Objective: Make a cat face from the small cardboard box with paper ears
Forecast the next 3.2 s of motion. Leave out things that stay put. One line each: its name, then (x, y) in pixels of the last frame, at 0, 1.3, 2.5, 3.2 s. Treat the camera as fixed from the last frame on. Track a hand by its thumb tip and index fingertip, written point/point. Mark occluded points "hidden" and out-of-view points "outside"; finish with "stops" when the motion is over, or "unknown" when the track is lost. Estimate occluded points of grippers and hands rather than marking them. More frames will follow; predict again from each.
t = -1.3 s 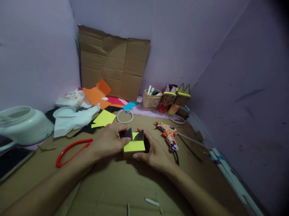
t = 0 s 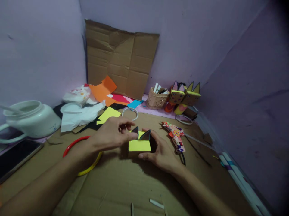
small cardboard box with yellow top and paper ears: (140, 145) (139, 145) (146, 135) (143, 137)
left hand: (135, 135)/(135, 129) (135, 137)/(134, 137) (134, 131)/(134, 119) (141, 148)/(145, 127)
right hand: (137, 156)/(140, 131) (137, 156)/(141, 131) (144, 145)/(146, 127) (148, 143)/(147, 126)

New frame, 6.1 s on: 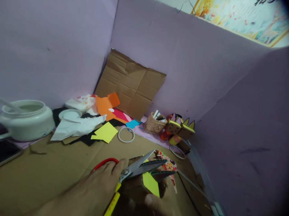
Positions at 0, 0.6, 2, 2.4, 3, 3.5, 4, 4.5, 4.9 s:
small cardboard box with yellow top and paper ears: (145, 181) (145, 182) (140, 181) (139, 175) (139, 175) (140, 175) (140, 176) stops
scissors with red and yellow handles: (119, 178) (120, 180) hidden (93, 156) (93, 162) stops
left hand: (106, 191)/(127, 164) (105, 183)/(125, 163) unknown
right hand: (148, 205)/(144, 161) (149, 207)/(144, 160) (142, 200)/(138, 166) (130, 188)/(140, 157) (129, 189)/(140, 156) (130, 188)/(140, 156) (143, 183)/(147, 153) (150, 169)/(148, 168) (150, 169)/(148, 170)

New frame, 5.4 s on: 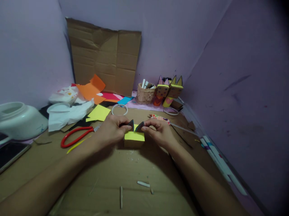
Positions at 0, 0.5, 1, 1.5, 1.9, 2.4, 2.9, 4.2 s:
small cardboard box with yellow top and paper ears: (135, 136) (135, 136) (135, 136) (135, 133) (136, 130) (136, 131) (133, 128) (123, 111)
bunch of white markers with coloured bands: (214, 153) (214, 153) (214, 153) (214, 153) (214, 153) (214, 153) (214, 153) (200, 130)
left hand: (129, 127)/(130, 131) (129, 127)/(130, 131) (129, 127)/(130, 130) (132, 145)/(137, 126) (134, 139)/(137, 121) (134, 140)/(133, 114) (133, 137)/(135, 117) (121, 116)/(121, 109)
right hand: (142, 128)/(141, 128) (142, 128)/(141, 129) (142, 127)/(140, 128) (136, 143)/(136, 119) (138, 137)/(135, 121) (138, 142)/(136, 123) (136, 139)/(134, 120) (188, 105)/(190, 105)

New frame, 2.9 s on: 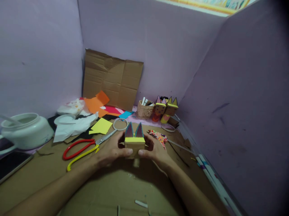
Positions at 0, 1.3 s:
small cardboard box with yellow top and paper ears: (135, 143) (126, 126)
bunch of white markers with coloured bands: (208, 172) (194, 145)
left hand: (134, 152)/(136, 133) (124, 131)/(124, 124)
right hand: (137, 154)/(135, 135) (183, 125)/(185, 124)

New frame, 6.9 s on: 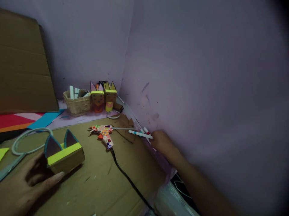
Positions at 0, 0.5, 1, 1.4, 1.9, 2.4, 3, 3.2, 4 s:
small wicker basket of markers: (78, 103) (78, 103) (78, 103) (78, 103) (75, 103) (78, 104) (74, 106) (63, 107) (64, 107)
bunch of white markers with coloured bands: (145, 135) (147, 137) (148, 139) (149, 143) stops
right hand: (150, 139)/(151, 140) (152, 141)/(154, 145) (153, 146)/(157, 150) (117, 114)/(114, 116) (82, 104)/(80, 104) (89, 116)/(76, 112) (90, 121)/(73, 116) (83, 118)/(68, 116) (74, 127)/(68, 118)

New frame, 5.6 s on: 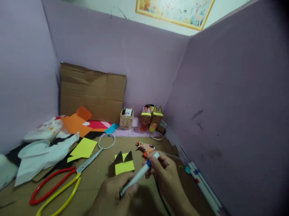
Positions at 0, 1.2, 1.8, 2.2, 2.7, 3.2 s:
white marker with blue band: (139, 175) (138, 183) (138, 182) (124, 164) (124, 166) (118, 157)
white marker cap: (156, 157) (151, 177) (153, 176) (154, 183) (145, 185) (145, 185)
right hand: (150, 156)/(147, 163) (149, 162)/(148, 169) (151, 160)/(151, 168) (149, 176)/(155, 179) outside outside

